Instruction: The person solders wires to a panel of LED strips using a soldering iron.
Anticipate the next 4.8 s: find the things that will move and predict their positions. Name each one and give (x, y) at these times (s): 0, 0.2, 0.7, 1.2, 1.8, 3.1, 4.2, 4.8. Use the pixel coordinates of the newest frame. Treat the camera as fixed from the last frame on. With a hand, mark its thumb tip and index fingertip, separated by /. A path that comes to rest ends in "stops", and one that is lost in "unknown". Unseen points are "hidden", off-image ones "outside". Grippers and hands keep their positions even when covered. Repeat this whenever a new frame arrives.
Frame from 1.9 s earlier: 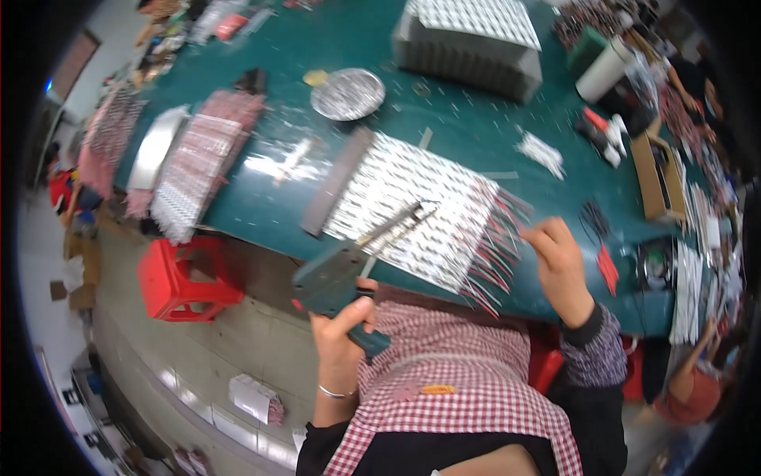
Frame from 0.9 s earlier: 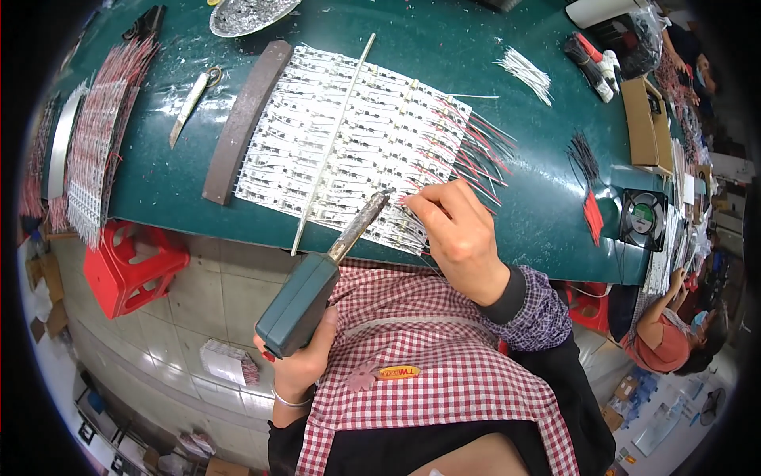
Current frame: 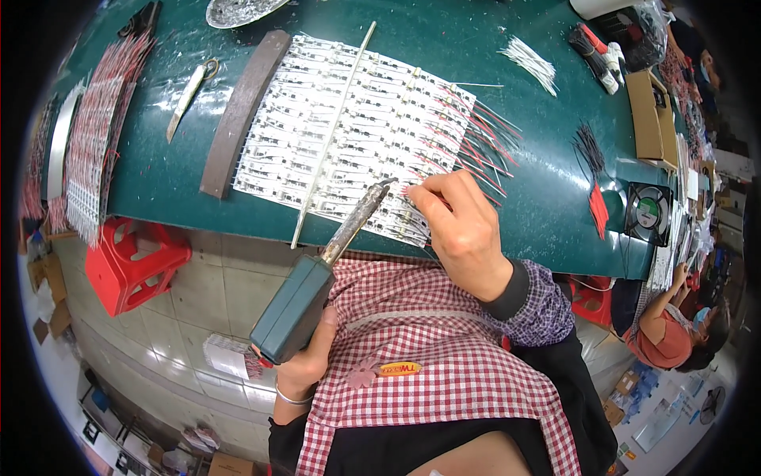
dark green soldering gun: (303, 295) (299, 301) (309, 303) (296, 308) (303, 313) (299, 324) (241, 324) (272, 319)
small bunch of red wires: (407, 189) (408, 199) (400, 201) (402, 201) (398, 214) (394, 226) stops
left hand: (332, 312)/(318, 299) (328, 316)/(313, 303) (330, 320)/(317, 304) (327, 327)/(307, 302) (326, 326)/(312, 312) (323, 334)/(308, 321) (281, 336)/(248, 305) (301, 335)/(278, 311)
right hand: (428, 212)/(418, 189) (430, 219)/(421, 198) (425, 224)/(413, 205) (423, 225)/(413, 204) (419, 232)/(405, 218) (411, 239)/(401, 230) (413, 242)/(401, 230) (412, 234)/(399, 225)

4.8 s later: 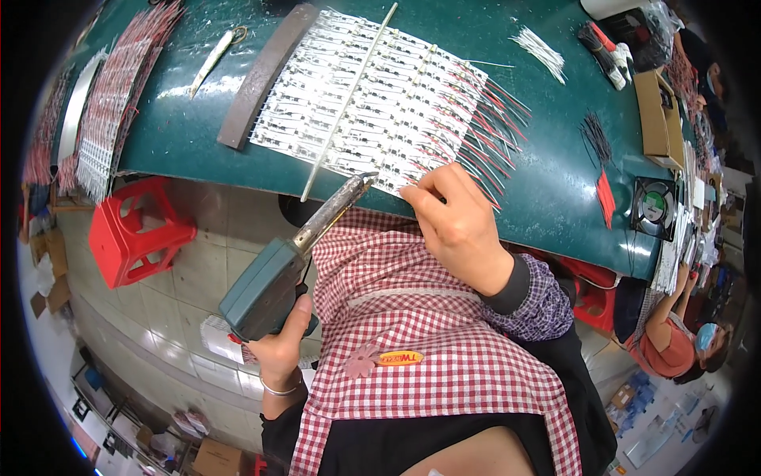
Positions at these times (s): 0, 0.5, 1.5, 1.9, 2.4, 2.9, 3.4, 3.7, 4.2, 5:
dark green soldering gun: (274, 277) (287, 283) (224, 266) (164, 132) (181, 95) stops
long thin white rod: (348, 98) (348, 98) (348, 98) (348, 98) (348, 98) (348, 98) (354, 88) (351, 92) (308, 214) (308, 242)
left hand: (302, 301)/(280, 274) (318, 303)/(301, 286) (266, 289)/(237, 254) (164, 142)/(186, 148) (186, 108)/(169, 143) (267, 154)/(256, 154) (318, 160)/(305, 159) (311, 171)/(302, 163) (283, 304)/(283, 286) (284, 320)/(294, 310)
right hand: (422, 203)/(410, 190) (429, 212)/(414, 196) (428, 208)/(412, 194) (431, 215)/(416, 200) (409, 241)/(412, 163) outside (422, 53)/(416, 5) (405, 108)/(409, 51) unknown

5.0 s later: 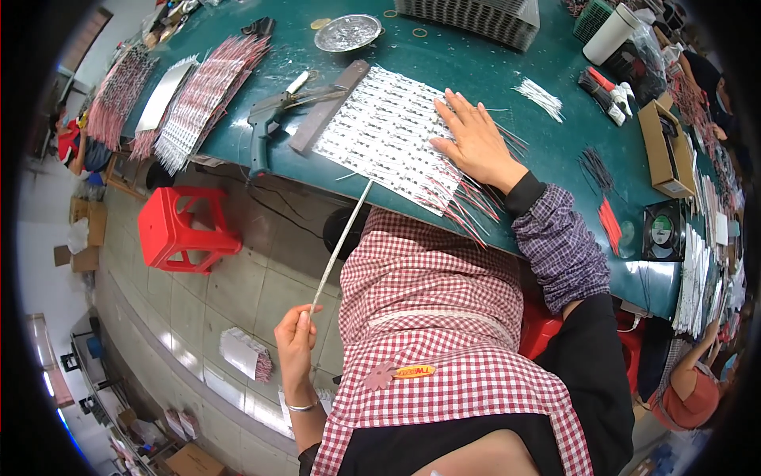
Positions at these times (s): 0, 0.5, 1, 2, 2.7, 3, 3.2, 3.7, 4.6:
long thin white rod: (341, 242) (345, 241) (345, 233) (401, 141) (406, 141) (423, 153) (429, 154) (415, 148) (382, 116)
left hand: (304, 312)/(316, 307) (308, 308)/(321, 317) (309, 298)/(322, 306) (358, 192)/(362, 193) (370, 202)/(371, 199) (396, 217)/(397, 207) (392, 216)/(393, 200) (368, 211)/(396, 170) (347, 198)/(355, 157)

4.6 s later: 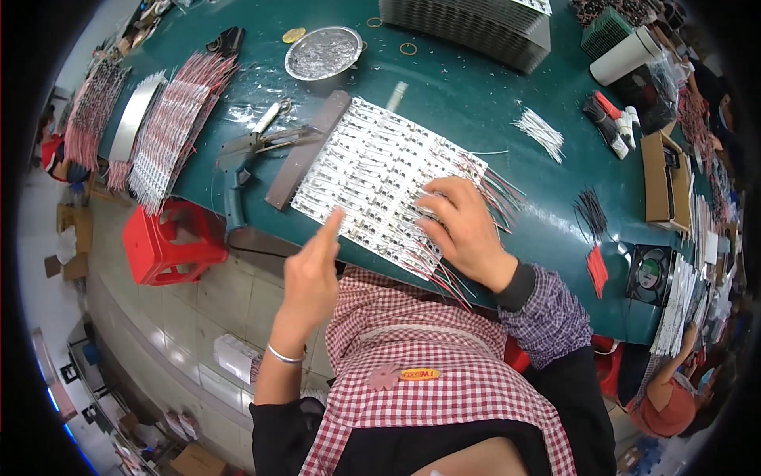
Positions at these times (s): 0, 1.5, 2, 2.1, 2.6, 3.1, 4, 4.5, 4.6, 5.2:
dark green soldering gun: (237, 152) (237, 152) (148, 196) (97, 219) (82, 263) (314, 176) (367, 190) (354, 195) (350, 197) (356, 204)
small bunch of white wires: hidden hidden (540, 116) (540, 110) (497, 128) (448, 150) (447, 150) (448, 150) (449, 149) (441, 162)
left hand: (331, 251)/(337, 209) (224, 201)/(208, 189) (159, 222)/(167, 197) (110, 242)/(117, 210) (106, 291)/(101, 255) (340, 216)/(317, 185) (382, 225)/(368, 216) (364, 231)/(351, 206) (362, 233)/(349, 207) (374, 237)/(360, 228)
right hand: (423, 223)/(427, 206) (543, 135)/(538, 128) (555, 131)/(550, 118) (555, 130)/(549, 119) (485, 144)/(484, 142) (466, 161)/(455, 147) (469, 168)/(453, 145) (469, 167)/(452, 144) (471, 166)/(455, 140) (464, 174)/(447, 151)

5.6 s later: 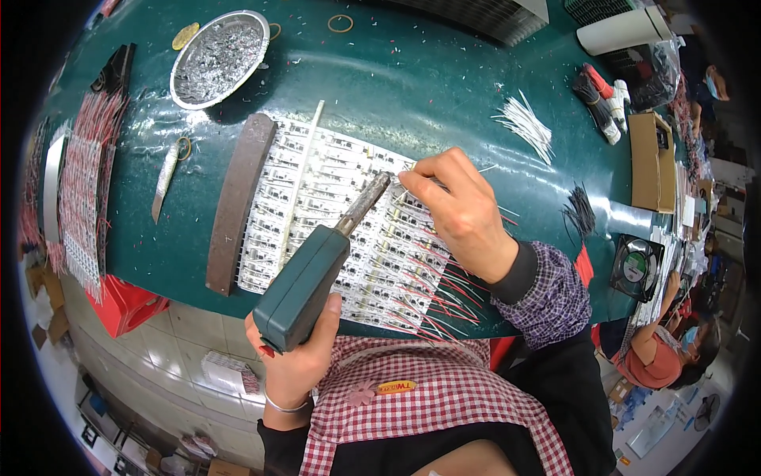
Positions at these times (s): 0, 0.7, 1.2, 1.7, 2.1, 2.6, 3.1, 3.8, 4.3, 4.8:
dark green soldering gun: (309, 275) (285, 288) (300, 291) (306, 290) (294, 294) (292, 302) (303, 304) (292, 312) (297, 317) (301, 317)
small bunch of white wires: (401, 187) (402, 198) (397, 202) (397, 202) (398, 202) (393, 216) (392, 217) (392, 225) (387, 229) (387, 230)
left hand: (336, 303)/(322, 292) (313, 310)/(293, 289) (328, 314)/(310, 301) (335, 317)/(315, 303) (323, 315)/(306, 302) (316, 321)/(295, 301) (328, 325)/(310, 312) (322, 330)/(304, 319) (319, 335)/(296, 317) (322, 336)/(308, 323)
right hand: (430, 198)/(411, 177) (433, 206)/(416, 187) (425, 211)/(408, 192) (427, 211)/(407, 193) (424, 210)/(409, 193) (422, 225)/(405, 207) (423, 226)/(403, 208) (420, 236)/(404, 216) (415, 239)/(398, 222) (414, 239)/(397, 223)

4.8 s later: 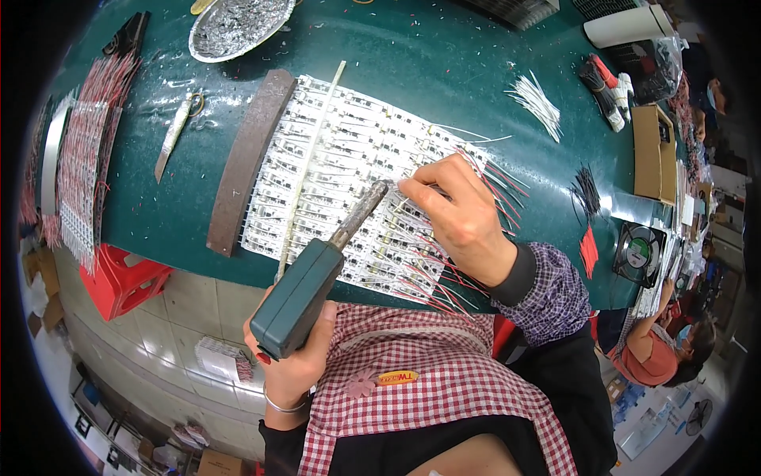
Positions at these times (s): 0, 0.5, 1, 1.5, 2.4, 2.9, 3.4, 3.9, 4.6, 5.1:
dark green soldering gun: (304, 286) (299, 287) (301, 287) (294, 291) (303, 300) (295, 303) (305, 299) (294, 301) (285, 305) (298, 306)
small bunch of white wires: (401, 194) (401, 194) (400, 194) (404, 196) (395, 207) (394, 207) (395, 206) (395, 205) (394, 221) (390, 221)
left hand: (327, 307)/(311, 293) (324, 309)/(309, 296) (326, 308)/(310, 297) (317, 312)/(300, 290) (325, 317)/(311, 304) (322, 324)/(302, 304) (325, 315)/(312, 300) (320, 321)/(301, 301) (315, 322)/(299, 310) (322, 323)/(307, 313)
right hand: (427, 206)/(412, 185) (429, 206)/(413, 185) (430, 206)/(412, 185) (429, 208)/(416, 185) (423, 217)/(406, 198) (422, 218)/(407, 199) (423, 218)/(406, 198) (423, 218)/(407, 198) (422, 235)/(405, 215) (419, 232)/(400, 214)

